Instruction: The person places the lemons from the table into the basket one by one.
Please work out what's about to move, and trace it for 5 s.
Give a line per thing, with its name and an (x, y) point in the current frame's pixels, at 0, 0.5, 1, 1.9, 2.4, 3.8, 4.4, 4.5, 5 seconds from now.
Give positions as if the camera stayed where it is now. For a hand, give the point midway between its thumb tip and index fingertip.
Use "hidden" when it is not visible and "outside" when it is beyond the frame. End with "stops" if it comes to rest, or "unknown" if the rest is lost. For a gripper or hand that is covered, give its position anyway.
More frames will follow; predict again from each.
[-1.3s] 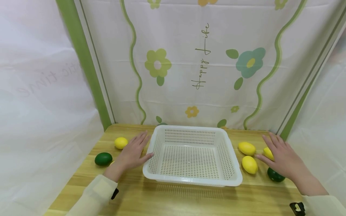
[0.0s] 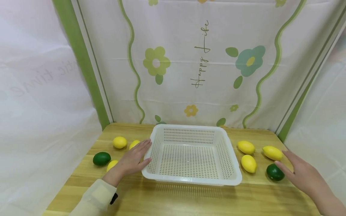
dark green lemon: (275, 172) (275, 172) (275, 172) (275, 172) (274, 171) (277, 166) (270, 157) (269, 156) (264, 152)
right hand: (282, 158) (286, 163) (284, 167) (277, 172) (275, 172) (276, 170) (270, 158) (269, 158) (265, 154)

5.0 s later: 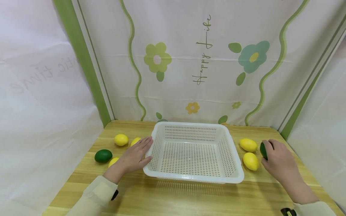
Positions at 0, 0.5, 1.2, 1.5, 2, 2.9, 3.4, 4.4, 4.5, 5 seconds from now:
dark green lemon: (267, 151) (261, 146) (255, 141) (251, 139) (240, 136) (218, 139) (211, 143) (202, 151) (201, 152) (201, 156)
right hand: (268, 152) (263, 147) (257, 141) (253, 140) (242, 136) (218, 139) (211, 144) (200, 153) (200, 154) (198, 158)

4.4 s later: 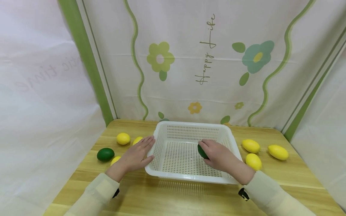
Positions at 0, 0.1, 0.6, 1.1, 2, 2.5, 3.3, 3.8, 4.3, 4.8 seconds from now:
dark green lemon: (204, 151) (204, 152) (203, 156) (203, 158) (203, 156) (206, 153) stops
right hand: (202, 153) (202, 154) (200, 158) (200, 161) (199, 159) (202, 156) (215, 147) (229, 143) (244, 141) (255, 143)

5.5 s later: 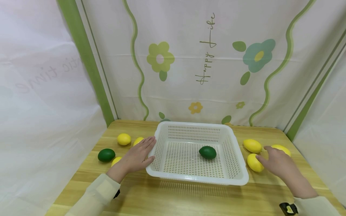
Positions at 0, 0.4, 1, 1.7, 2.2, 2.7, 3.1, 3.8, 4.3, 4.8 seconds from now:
yellow lemon: (256, 163) (256, 163) (255, 162) (255, 162) (255, 162) (255, 162) (254, 162) (254, 159) (253, 151) (251, 145)
right hand: (263, 155) (261, 158) (258, 159) (254, 162) (253, 162) (253, 162) (253, 161) (254, 156) (253, 149) (251, 144)

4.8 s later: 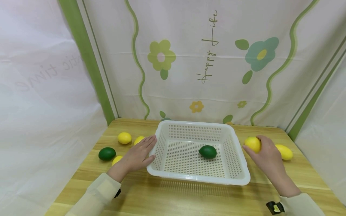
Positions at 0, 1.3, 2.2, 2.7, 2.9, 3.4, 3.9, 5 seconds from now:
yellow lemon: (253, 145) (242, 140) (228, 142) (218, 145) (215, 147) (209, 150) (206, 153) (206, 161)
right hand: (253, 144) (240, 140) (224, 142) (215, 148) (212, 149) (205, 153) (202, 156) (202, 164)

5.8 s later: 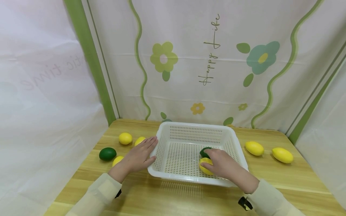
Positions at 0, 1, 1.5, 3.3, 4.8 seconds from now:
right hand: (204, 161) (210, 152) (220, 143) (255, 133) (250, 145)

